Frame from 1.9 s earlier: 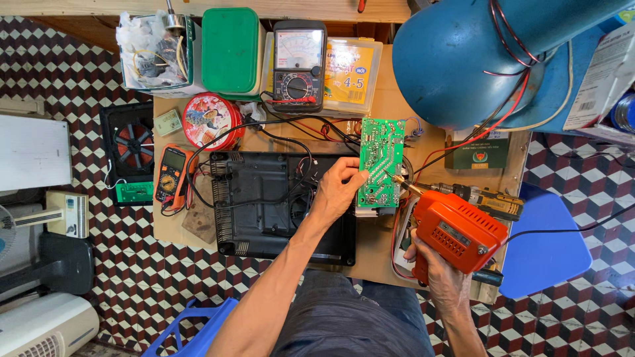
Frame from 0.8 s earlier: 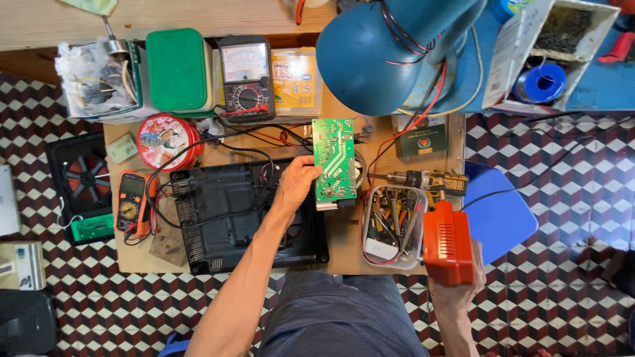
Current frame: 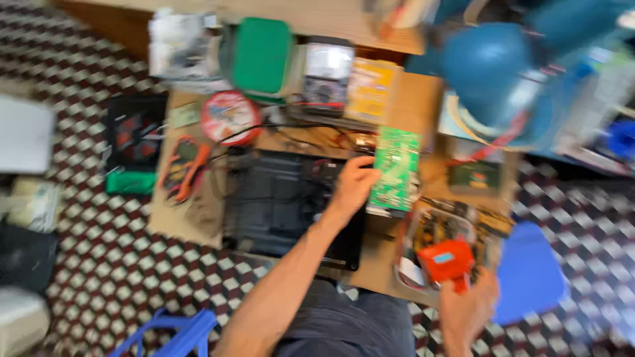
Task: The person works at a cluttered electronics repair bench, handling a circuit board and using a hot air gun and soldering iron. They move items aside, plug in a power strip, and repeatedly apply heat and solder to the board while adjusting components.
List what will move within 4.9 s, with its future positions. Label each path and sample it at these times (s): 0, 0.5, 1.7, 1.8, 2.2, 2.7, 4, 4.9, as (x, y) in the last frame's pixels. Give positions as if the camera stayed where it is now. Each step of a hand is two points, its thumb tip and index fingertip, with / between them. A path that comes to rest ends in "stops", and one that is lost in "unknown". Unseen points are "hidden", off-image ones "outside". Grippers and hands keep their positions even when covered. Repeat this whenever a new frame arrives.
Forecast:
green circuit board: (394, 171) (405, 171) (473, 171) (473, 175) (465, 180) (433, 159) (434, 160) (455, 164)
flat wooden block: (205, 212) (217, 202) (183, 207) (260, 203) (430, 176) (450, 144) stops
left hand: (384, 173)/(383, 166) (212, 218)/(189, 219) (155, 206)/(154, 209) (220, 194)/(226, 192) (384, 147)/(382, 153) (380, 161)/(372, 153) (406, 166)/(417, 166) (426, 162)/(441, 160)
right hand: (452, 279)/(482, 270) (382, 196)/(423, 184) (456, 199)/(492, 185) (463, 202)/(493, 188) (446, 205)/(484, 187) (405, 186)/(455, 165) (415, 186)/(462, 163) (434, 184)/(474, 164)

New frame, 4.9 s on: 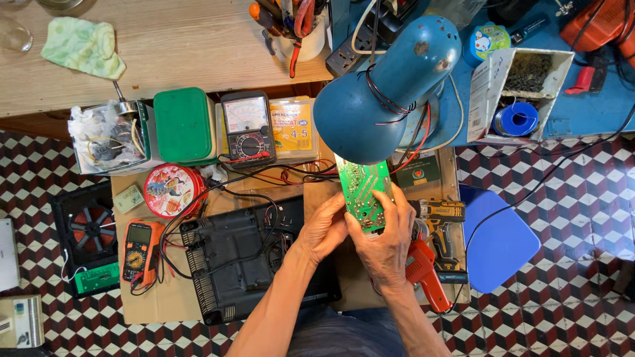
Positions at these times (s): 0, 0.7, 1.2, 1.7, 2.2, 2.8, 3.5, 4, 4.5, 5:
green circuit board: (365, 190) (356, 187) (356, 185) (362, 191) (357, 198) stops
left hand: (342, 194)/(357, 186) (337, 189)/(351, 182) (337, 190)/(349, 183) (341, 197)/(351, 194) (339, 203)/(344, 199) (337, 205)/(340, 203) stops
right hand: (350, 217)/(375, 191) (400, 236)/(417, 219) (412, 291)/(437, 281) (414, 295)/(431, 278) (420, 292)/(439, 271) (419, 289)/(435, 268) stops

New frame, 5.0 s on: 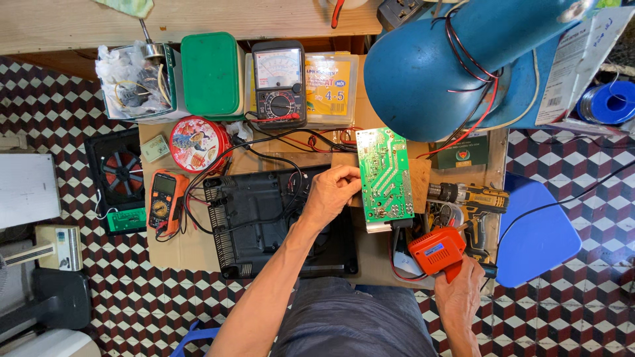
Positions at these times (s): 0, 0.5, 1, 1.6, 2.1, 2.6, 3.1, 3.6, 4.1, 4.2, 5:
green circuit board: (385, 178) (382, 172) (408, 179) stops
red soldering gun: (439, 251) (436, 247) (452, 247) stops
left hand: (363, 182)/(364, 179) (361, 177)/(361, 175) (353, 174)/(357, 164) (502, 296)/(503, 297) (537, 329)/(539, 322) (634, 345)/(625, 331) outside outside outside outside outside
right hand: (439, 272)/(460, 255) (441, 273)/(465, 252) (467, 282)/(503, 267) outside/(574, 351) outside outside outside outside outside outside outside

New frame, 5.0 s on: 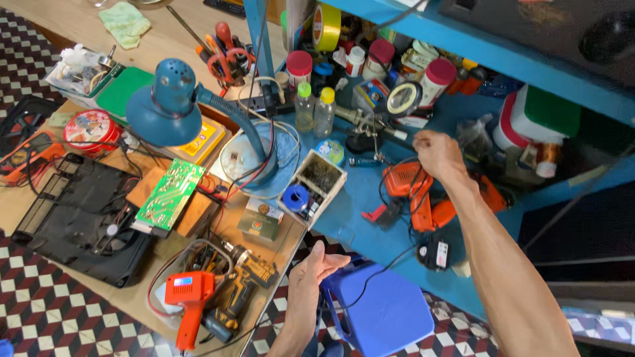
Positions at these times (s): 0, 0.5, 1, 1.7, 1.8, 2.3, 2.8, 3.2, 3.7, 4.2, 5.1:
long beige desoldering pump: (365, 121) (360, 135) (382, 133) (392, 125) (395, 125) (425, 128) (550, 164) (443, 257) (278, 343) outside outside
magnifying glass on clamp stand: (385, 117) (385, 117) (385, 117) (382, 137) (379, 138) (359, 132) (376, 131) (373, 123) stops
left hand: (315, 244)/(343, 264) (316, 188)/(338, 204) (329, 192)/(348, 210) (374, 142)/(372, 119) (372, 135)/(370, 125) (356, 130)/(350, 123) (363, 134)/(359, 113) (328, 177)/(344, 172) (193, 266)/(211, 255) outside/(43, 342) outside
right hand: (417, 143)/(417, 137) (402, 155)/(403, 148) (435, 166)/(438, 165) (433, 151)/(434, 153) (435, 152)/(436, 154) (475, 151)/(475, 154) (628, 253)/(623, 253) (536, 318)/(531, 301) outside outside outside

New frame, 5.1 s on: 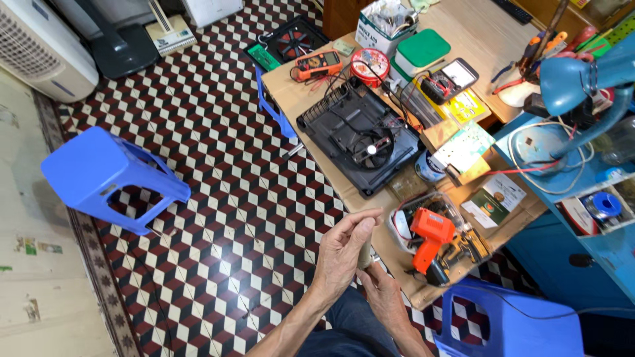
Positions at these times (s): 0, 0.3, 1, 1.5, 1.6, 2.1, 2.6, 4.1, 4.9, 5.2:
long beige desoldering pump: (365, 256) (368, 222) (396, 186) (380, 136) (383, 140) (388, 147) (385, 159) (425, 259) (402, 109) (404, 104)
left hand: (365, 223)/(378, 214) (351, 168)/(364, 173) (393, 128)/(402, 139) (383, 91)/(395, 100) (391, 95)/(401, 105) (417, 119)/(418, 131) (414, 130)/(415, 141) (406, 199)/(406, 207) (409, 122)/(412, 116) (415, 109)/(413, 110)
right hand: (360, 275)/(362, 269) (368, 250)/(372, 235) (385, 199)/(381, 205) (377, 147)/(391, 147) (379, 139)/(396, 142) (379, 129)/(395, 137) (382, 149)/(389, 155) (439, 249)/(448, 248) (446, 168)/(449, 172) (519, 237)/(516, 241)

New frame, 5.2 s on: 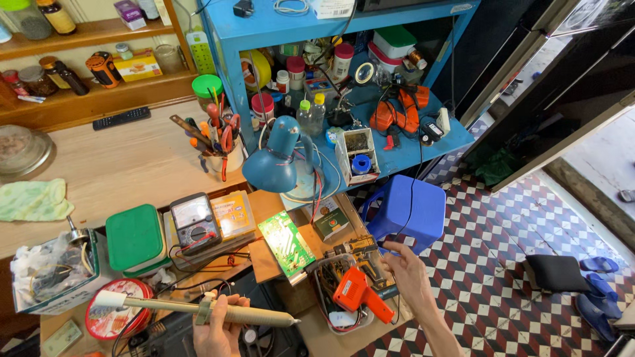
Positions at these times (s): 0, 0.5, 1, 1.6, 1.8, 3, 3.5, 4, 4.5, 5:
red soldering gun: (353, 290) (353, 290) (354, 302) (389, 300) (346, 292) (325, 294) (315, 288) stops
long beige desoldering pump: (203, 309) (196, 302) (165, 327) (151, 297) (158, 285) (184, 261) stops
left hand: (219, 299)/(215, 295) (201, 290)/(205, 288) (174, 307)/(183, 309) (162, 280)/(166, 273) (172, 265)/(178, 273) (201, 243)/(202, 249) stops
right hand: (387, 254)/(385, 251) (407, 207)/(400, 213) (372, 327)/(372, 300) (371, 322)/(376, 297) (340, 311)/(338, 298) (325, 330)/(326, 322) (314, 322)/(316, 313) (311, 320)/(313, 308) stops

